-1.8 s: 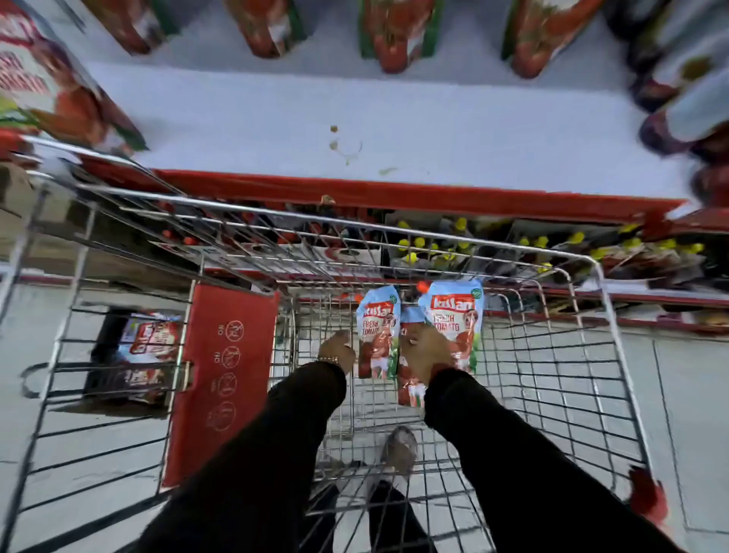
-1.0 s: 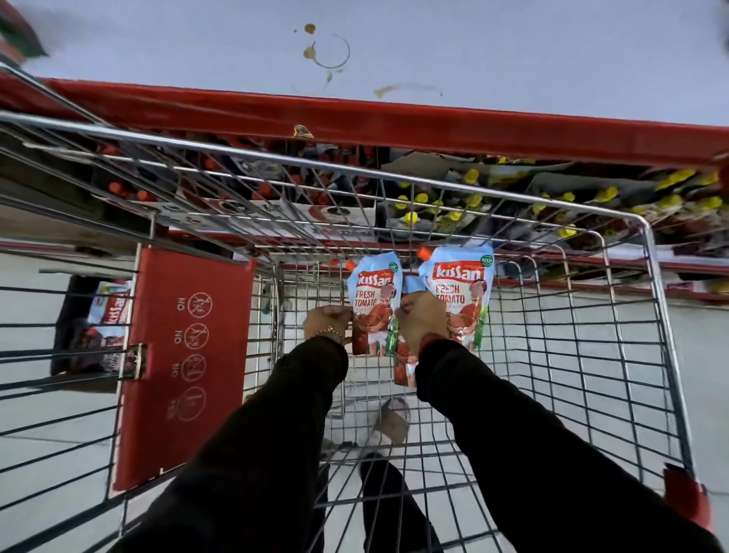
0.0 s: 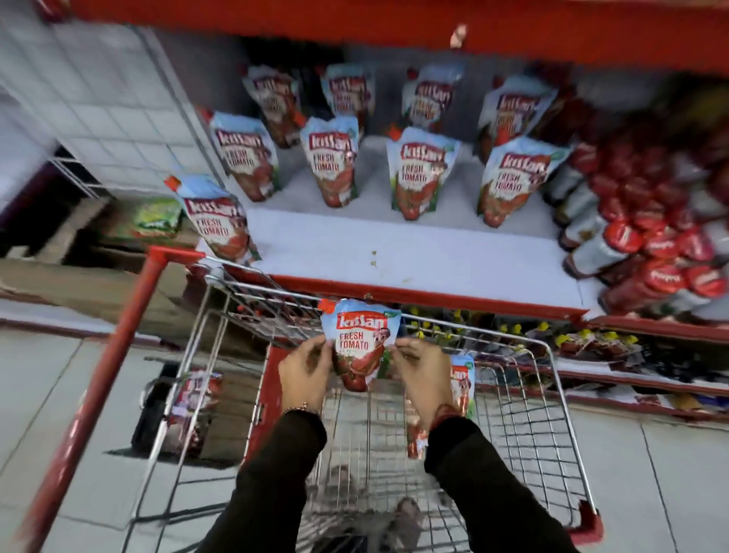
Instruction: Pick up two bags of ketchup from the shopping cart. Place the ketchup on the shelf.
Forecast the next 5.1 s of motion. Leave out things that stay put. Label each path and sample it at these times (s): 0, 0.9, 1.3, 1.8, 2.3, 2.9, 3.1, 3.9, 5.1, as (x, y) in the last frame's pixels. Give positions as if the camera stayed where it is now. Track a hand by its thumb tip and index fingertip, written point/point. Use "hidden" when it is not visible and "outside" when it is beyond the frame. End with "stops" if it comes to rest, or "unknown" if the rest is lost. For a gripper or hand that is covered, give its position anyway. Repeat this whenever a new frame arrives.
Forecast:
Kissan ketchup pouch: (361, 342) (323, 236) (318, 217) (308, 221) (311, 228) (322, 234) (319, 236) (322, 245) (326, 220)
left hand: (327, 344)/(330, 343) (283, 236)/(286, 235) (297, 258)/(294, 240) (304, 241)/(309, 244) (286, 238)/(285, 243) (285, 234)/(285, 232) (281, 234)/(282, 232) (291, 255)/(289, 250) (287, 244)/(291, 240)
right hand: (391, 350)/(391, 344) (347, 242)/(349, 243) (351, 263)/(350, 244) (346, 229)/(349, 243) (334, 222)/(333, 217) (346, 242)/(349, 237) (342, 242)/(345, 239) (339, 258)/(340, 246) (352, 246)/(356, 244)

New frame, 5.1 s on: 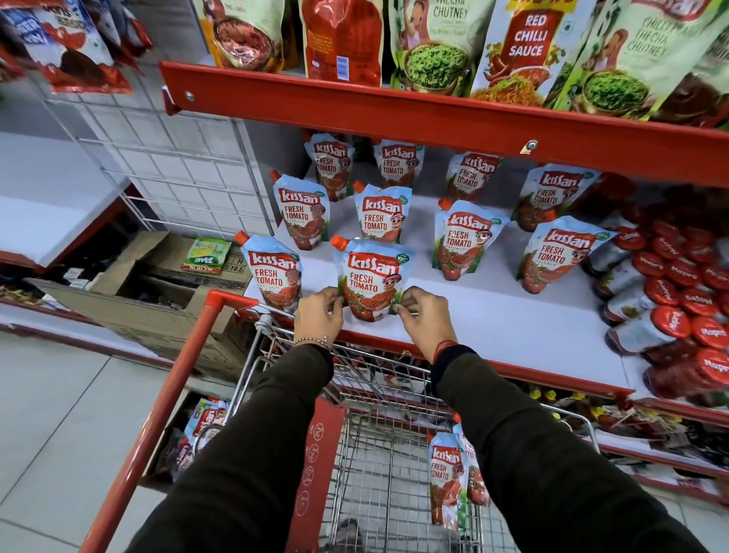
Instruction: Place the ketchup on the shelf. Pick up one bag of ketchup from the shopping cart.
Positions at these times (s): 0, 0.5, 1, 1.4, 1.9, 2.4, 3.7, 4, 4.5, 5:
Kissan ketchup pouch: (371, 278) (367, 292) (368, 291) (367, 289) (359, 290) stops
Kissan ketchup pouch: (447, 479) (447, 479) (447, 479) (447, 479) (447, 479) (447, 479) (444, 480) (450, 469) (467, 427) (476, 314)
Kissan ketchup pouch: (475, 473) (475, 473) (475, 473) (475, 473) (475, 473) (475, 473) (484, 449) (493, 465) stops
left hand: (336, 301)/(339, 297) (334, 305)/(340, 292) (335, 296)/(342, 289) (335, 298)/(336, 283) (331, 302)/(328, 279) (412, 416)/(426, 396) (426, 477)/(433, 479) (431, 475)/(438, 479) (436, 430)/(435, 424) (440, 310)/(440, 305)
right hand: (399, 308)/(402, 306) (386, 319)/(391, 304) (387, 312)/(385, 287) (385, 316)/(390, 286) (389, 319)/(401, 296) (471, 406)/(472, 407) (462, 486)/(464, 489) (476, 477)/(477, 479) (498, 439)/(499, 436) (508, 325)/(507, 327)

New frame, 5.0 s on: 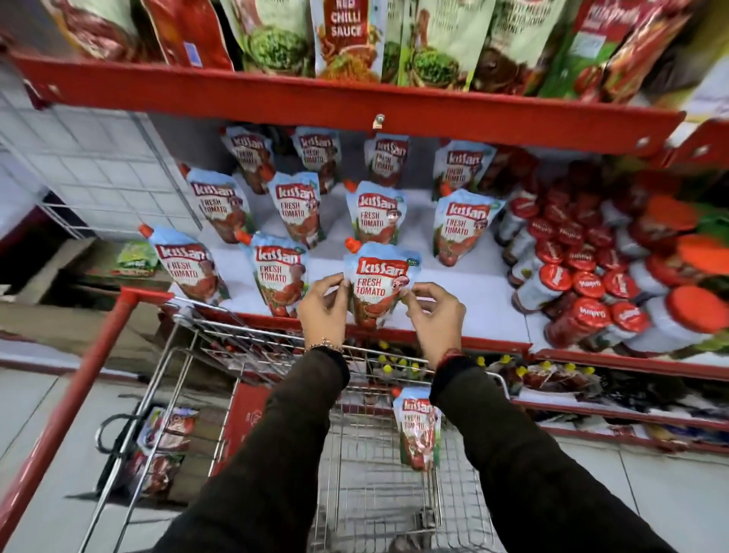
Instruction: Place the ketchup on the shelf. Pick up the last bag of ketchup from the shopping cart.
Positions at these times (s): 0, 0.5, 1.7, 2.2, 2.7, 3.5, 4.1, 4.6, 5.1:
Kissan ketchup pouch: (417, 426) (417, 426) (417, 426) (417, 426) (417, 421) (426, 412) (471, 321) (472, 297) (472, 293)
left hand: (344, 282)/(345, 278) (339, 284)/(340, 280) (339, 289)/(334, 274) (374, 380)/(373, 368) (396, 431)/(398, 428) (399, 415)/(400, 412) (432, 320)/(433, 316) (434, 295)/(433, 293) (435, 293)/(433, 287)
right hand: (406, 290)/(407, 292) (398, 291)/(401, 287) (397, 297)/(404, 281) (435, 377)/(433, 369) (439, 425)/(439, 424) (451, 418)/(449, 413) (497, 325)/(499, 323) (495, 301)/(499, 301) (491, 297)/(491, 289)

